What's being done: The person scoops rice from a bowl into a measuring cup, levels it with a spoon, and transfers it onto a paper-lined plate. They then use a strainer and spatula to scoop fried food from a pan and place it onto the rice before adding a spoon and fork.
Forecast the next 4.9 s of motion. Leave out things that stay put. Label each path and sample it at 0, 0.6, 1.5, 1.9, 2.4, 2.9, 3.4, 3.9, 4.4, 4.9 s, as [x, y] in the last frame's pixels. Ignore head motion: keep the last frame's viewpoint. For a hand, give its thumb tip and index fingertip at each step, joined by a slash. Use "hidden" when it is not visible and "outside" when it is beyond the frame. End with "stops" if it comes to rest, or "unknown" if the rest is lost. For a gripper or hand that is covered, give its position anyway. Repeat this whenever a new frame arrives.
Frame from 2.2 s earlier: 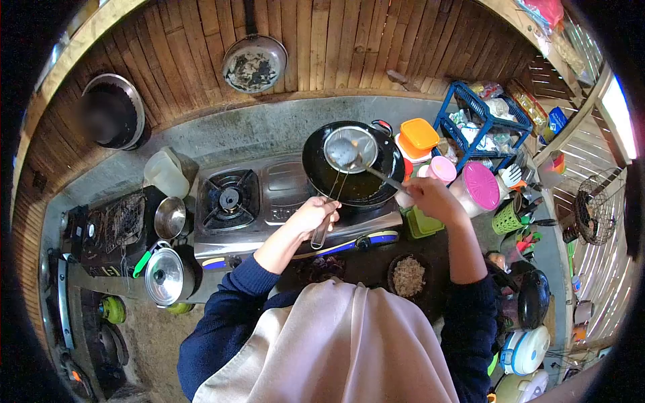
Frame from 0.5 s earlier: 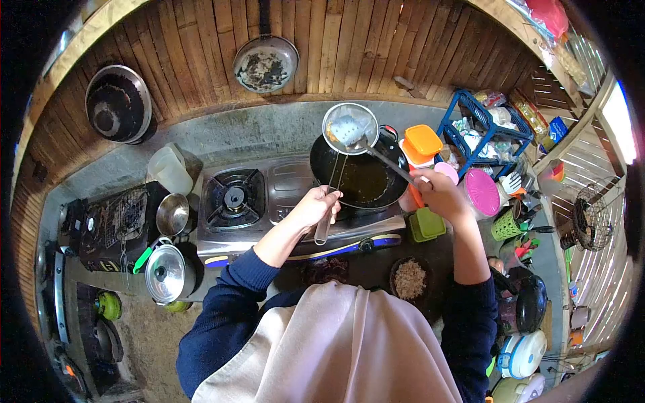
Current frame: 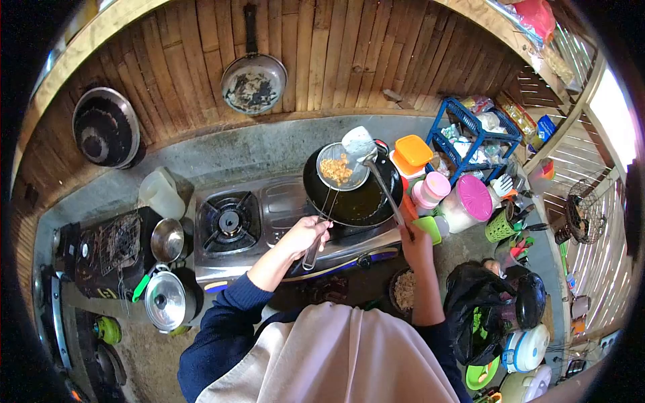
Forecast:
metal mesh strainer: [339, 179] [339, 183] outside hidden hidden hidden hidden hidden hidden hidden
long metal slotted spatula: [376, 174] [397, 201] outside hidden hidden hidden hidden hidden hidden hidden
golden fried food pieces: [336, 169] [338, 173] outside hidden hidden hidden hidden hidden hidden hidden
left hand: [328, 223]/[331, 227] [321, 226]/[324, 231] outside outside unknown
right hand: [401, 227]/[404, 224] [410, 253]/[409, 252] outside outside unknown

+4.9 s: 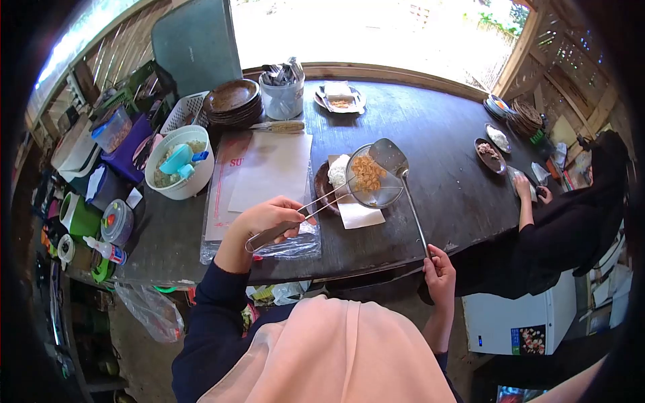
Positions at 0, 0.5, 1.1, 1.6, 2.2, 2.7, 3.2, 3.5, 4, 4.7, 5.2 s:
metal mesh strainer: [364, 182] [355, 185] [352, 185] [350, 182] [347, 181] [346, 179] [348, 183] [345, 181] [343, 182] [344, 175] [343, 176]
long metal slotted spatula: [408, 193] [399, 202] [393, 211] [385, 204] [382, 204] [384, 216] [385, 223] [385, 226] [385, 222] [382, 221] [385, 211]
golden fried food pieces: [368, 173] [358, 180] [356, 183] [352, 182] [348, 185] [357, 174] [359, 176] [356, 178] [348, 204] stops
left hand: [303, 217]/[313, 224] [299, 226]/[310, 231] [297, 229]/[307, 234] [297, 228]/[309, 233] [296, 232]/[305, 235] [293, 230]/[303, 234] [292, 233]/[301, 236] [290, 233]/[300, 234] [288, 232]/[298, 235] [286, 233]/[297, 232] [284, 236]/[295, 234]
right hand: [426, 261]/[428, 248] [430, 260]/[432, 245] [426, 267]/[428, 253] [411, 266]/[414, 253] [409, 264]/[412, 252] [416, 275]/[418, 262] unknown

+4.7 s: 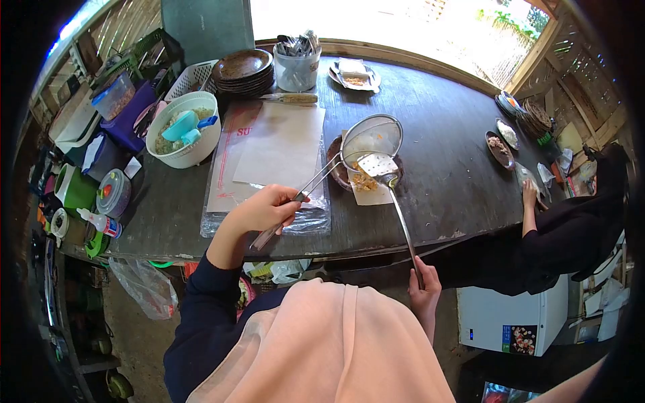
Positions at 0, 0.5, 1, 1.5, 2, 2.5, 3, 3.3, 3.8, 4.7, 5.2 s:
metal mesh strainer: [363, 149] [362, 150] [363, 152] [365, 155] [366, 155] [374, 155] [373, 152] [378, 155] stops
long metal slotted spatula: [395, 201] [400, 191] [395, 202] [395, 202] [400, 205] [411, 201] [404, 202] [410, 201] [410, 203] [414, 202] [417, 202]
right hand: [414, 271]/[418, 258] [411, 267]/[416, 251] [408, 278]/[413, 263] [413, 278]/[417, 262] [422, 278]/[426, 263] [424, 276]/[429, 259] [422, 274]/[425, 256] [426, 272]/[431, 255] [431, 271]/[435, 255] stops

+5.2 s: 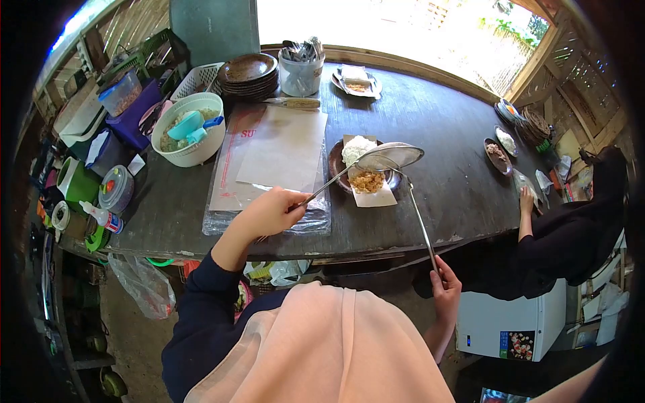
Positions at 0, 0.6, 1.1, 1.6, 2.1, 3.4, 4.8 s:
metal mesh strainer: [379, 159] [383, 158] [385, 158] [360, 149] [357, 143] [110, 382] hidden
long metal slotted spatula: [415, 205] [407, 205] [415, 206] [414, 202] [413, 194] [125, 360] [41, 307]
left hand: [302, 210]/[312, 202] [305, 213]/[315, 205] [307, 211]/[317, 202] [309, 217]/[319, 215] [316, 218]/[328, 214] outside [52, 338]/[52, 335]
right hand: [432, 274]/[437, 258] [427, 274]/[429, 258] [438, 274]/[440, 259] [443, 269]/[444, 253] [448, 252]/[441, 242] [148, 360]/[146, 354] [45, 305]/[45, 303]

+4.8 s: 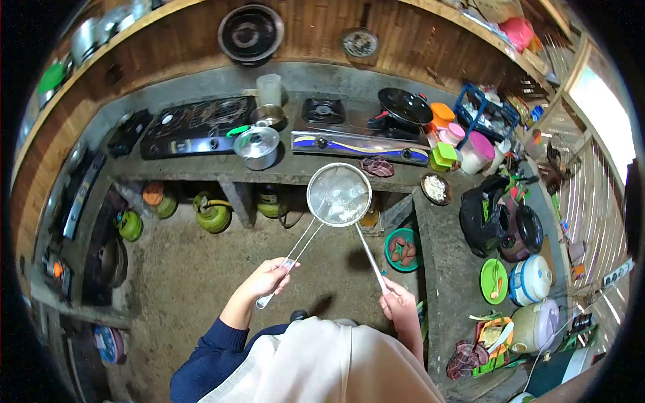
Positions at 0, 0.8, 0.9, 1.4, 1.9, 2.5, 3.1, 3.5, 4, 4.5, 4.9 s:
metal mesh strainer: [334, 205] [410, 113] [403, 103] [385, 76] [400, 85] [413, 93] [436, 98] [455, 135] [451, 141] stops
long metal slotted spatula: [360, 234] [427, 135] [425, 125] [412, 107] [411, 112] [413, 117] stops
left hand: [289, 268]/[298, 269] [385, 145]/[392, 144] [384, 135]/[390, 134] [371, 96]/[374, 100] [386, 101]/[389, 106] [404, 111]/[408, 115] [434, 130]/[434, 131] [418, 149]/[420, 153] [413, 152]/[415, 156] [415, 142]/[416, 146] [416, 144]/[417, 149]
right hand: [385, 292]/[382, 279] [447, 164]/[443, 160] [443, 155]/[440, 151] [421, 125]/[421, 118] [417, 127]/[416, 124] [426, 120]/[427, 119] [440, 137]/[435, 140] [443, 165]/[438, 169] [438, 172]/[434, 175] [441, 176]/[436, 178] [449, 175]/[447, 178]

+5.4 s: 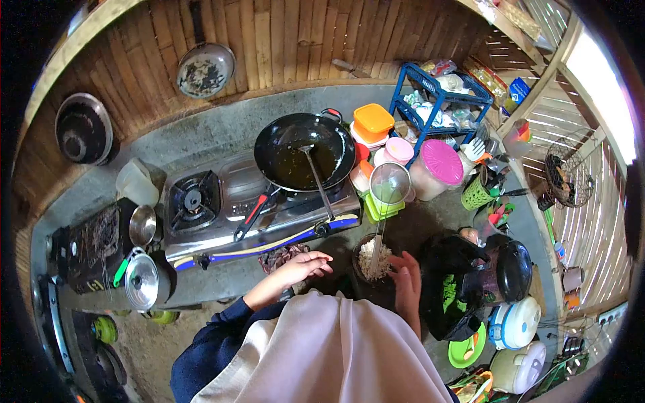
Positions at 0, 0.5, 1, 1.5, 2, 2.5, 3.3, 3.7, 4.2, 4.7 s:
left hand: [324, 262]/[331, 261] [253, 323]/[258, 333] outside outside unknown
right hand: [404, 268]/[404, 254] [299, 320]/[291, 314] outside outside unknown

